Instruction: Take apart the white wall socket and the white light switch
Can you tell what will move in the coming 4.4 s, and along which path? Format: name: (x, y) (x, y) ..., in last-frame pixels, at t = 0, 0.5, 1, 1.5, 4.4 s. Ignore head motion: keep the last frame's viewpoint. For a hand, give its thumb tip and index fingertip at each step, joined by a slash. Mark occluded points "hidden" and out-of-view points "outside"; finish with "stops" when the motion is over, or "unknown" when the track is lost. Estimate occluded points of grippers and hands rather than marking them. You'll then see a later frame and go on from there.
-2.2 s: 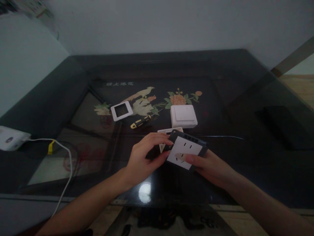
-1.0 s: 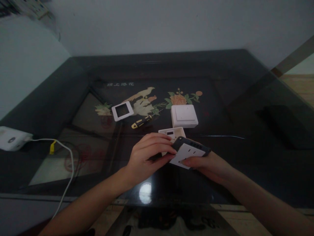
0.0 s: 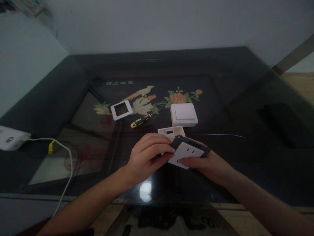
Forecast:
white and grey socket module: (188, 151) (186, 154) (185, 156) (182, 153) (128, 99)
left hand: (172, 154)/(174, 153) (172, 159)/(173, 157) (175, 171)/(176, 168) (171, 157)/(176, 155) (134, 119)/(133, 114)
right hand: (180, 163)/(177, 145) (180, 168)/(173, 150) (175, 166)/(172, 156) (183, 172)/(172, 149) (127, 112)/(129, 109)

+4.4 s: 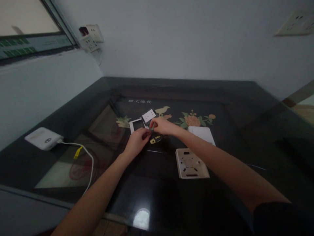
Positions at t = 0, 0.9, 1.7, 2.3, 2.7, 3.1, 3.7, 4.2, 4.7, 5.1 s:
white socket back box: (191, 164) (191, 164) (183, 163) (127, 146) (130, 141) (126, 141) stops
white light switch: (202, 135) (202, 135) (202, 135) (202, 135) (202, 135) (201, 137) (201, 153) (191, 157) (194, 158) (196, 160)
left hand: (152, 135)/(151, 130) (152, 134)/(155, 134) (176, 178)/(182, 150) (130, 149)/(123, 134) (134, 143)/(125, 129) (169, 144)/(172, 131) (195, 164)/(182, 136) (196, 156)/(178, 134) (205, 166)/(189, 141) (206, 170)/(192, 146)
right hand: (147, 128)/(148, 125) (220, 152)/(215, 149) (217, 154)/(212, 147) (216, 152)/(211, 145) (213, 152)/(211, 139) (203, 151)/(205, 126) (201, 161)/(201, 142) (188, 178)/(191, 145) (198, 173)/(193, 144) (201, 169)/(193, 148)

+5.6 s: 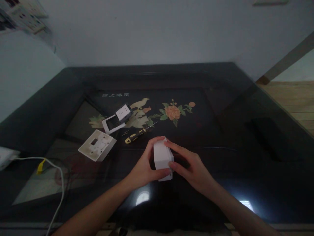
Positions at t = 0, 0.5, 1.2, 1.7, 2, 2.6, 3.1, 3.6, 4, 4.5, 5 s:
white light switch: (163, 158) (163, 161) (164, 161) (164, 159) (163, 158) (164, 154) (162, 154) (162, 152) (160, 153) (154, 153) (166, 154)
left hand: (172, 172)/(164, 140) (172, 172)/(163, 143) (173, 172)/(165, 147) (173, 171)/(167, 146) (172, 172)/(167, 150) (171, 170)/(166, 151) (170, 170)/(166, 150) (170, 166)/(164, 149) (169, 168)/(163, 148) (155, 158)/(145, 131) (168, 171)/(161, 139)
right hand: (168, 163)/(162, 144) (169, 168)/(162, 146) (175, 170)/(163, 147) (176, 168)/(166, 144) (176, 169)/(167, 150) (176, 167)/(166, 148) (176, 167)/(166, 150) (173, 164)/(166, 149) (175, 160)/(167, 150) (154, 176)/(165, 140) (174, 157)/(176, 140)

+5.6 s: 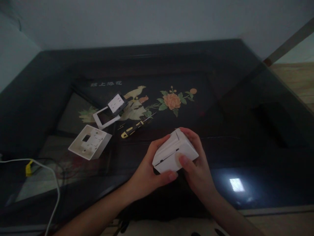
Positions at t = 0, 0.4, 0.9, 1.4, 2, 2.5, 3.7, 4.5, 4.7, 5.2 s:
white light switch: (175, 151) (176, 154) (173, 163) (170, 164) (169, 162) (170, 160) (166, 163) (164, 166) (164, 168) (163, 172)
left hand: (178, 176)/(169, 138) (179, 180)/(170, 139) (171, 176)/(178, 143) (157, 175)/(175, 150) (158, 165)/(176, 146) (157, 165)/(172, 149) (168, 174)/(170, 134) (166, 179)/(173, 144) (167, 180)/(174, 145) (159, 176)/(173, 151)
right hand: (177, 155)/(182, 133) (175, 157)/(182, 131) (167, 167)/(174, 142) (163, 166)/(169, 147) (163, 161)/(171, 147) (162, 159)/(170, 146) (162, 166)/(169, 141) (166, 178)/(163, 137) (165, 175)/(162, 138) (164, 174)/(160, 143)

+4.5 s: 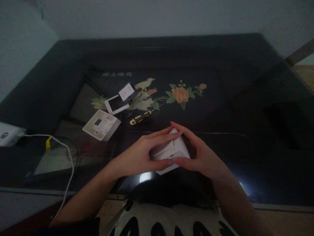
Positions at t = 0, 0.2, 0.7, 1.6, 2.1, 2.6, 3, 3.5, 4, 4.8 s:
white light switch: (170, 151) (170, 152) (170, 155) (170, 154) (168, 149) (165, 148) (164, 149) (163, 150) (172, 141) (178, 131)
left hand: (172, 162)/(181, 132) (172, 163)/(181, 133) (165, 159)/(180, 137) (157, 152)/(177, 139) (158, 147)/(173, 132) (157, 146)/(170, 130) (155, 147)/(165, 132) (160, 146)/(173, 132) (163, 130)/(171, 126) (179, 138)/(171, 114)
right hand: (172, 160)/(171, 125) (171, 158)/(170, 126) (170, 156)/(167, 130) (167, 151)/(166, 129) (165, 147)/(165, 128) (165, 145)/(163, 128) (162, 147)/(161, 129) (162, 148)/(161, 131) (174, 139)/(174, 125) (184, 133)/(187, 122)

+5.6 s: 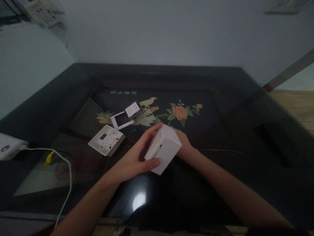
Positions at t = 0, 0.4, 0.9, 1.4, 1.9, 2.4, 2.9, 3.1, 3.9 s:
white light switch: (163, 149) (165, 147) (160, 141) (159, 139) (154, 136) (156, 137) (159, 142) (159, 140) (157, 139)
yellow and black screwdriver: (179, 135) (203, 137) (200, 150) (199, 151) (195, 151) (192, 152) (192, 156) (192, 156) (183, 156)
left hand: (163, 161)/(161, 125) (168, 151)/(162, 127) (162, 146)/(157, 124) (160, 146)/(155, 124) (158, 145)/(153, 122) (159, 145)/(154, 123) (162, 144)/(156, 125) stops
right hand: (158, 134)/(158, 128) (200, 141)/(200, 125) (199, 155)/(194, 149) (199, 155)/(193, 149) (197, 155)/(191, 150) (192, 155)/(188, 154) (192, 157)/(186, 156) (193, 159)/(187, 157) (183, 157)/(179, 156)

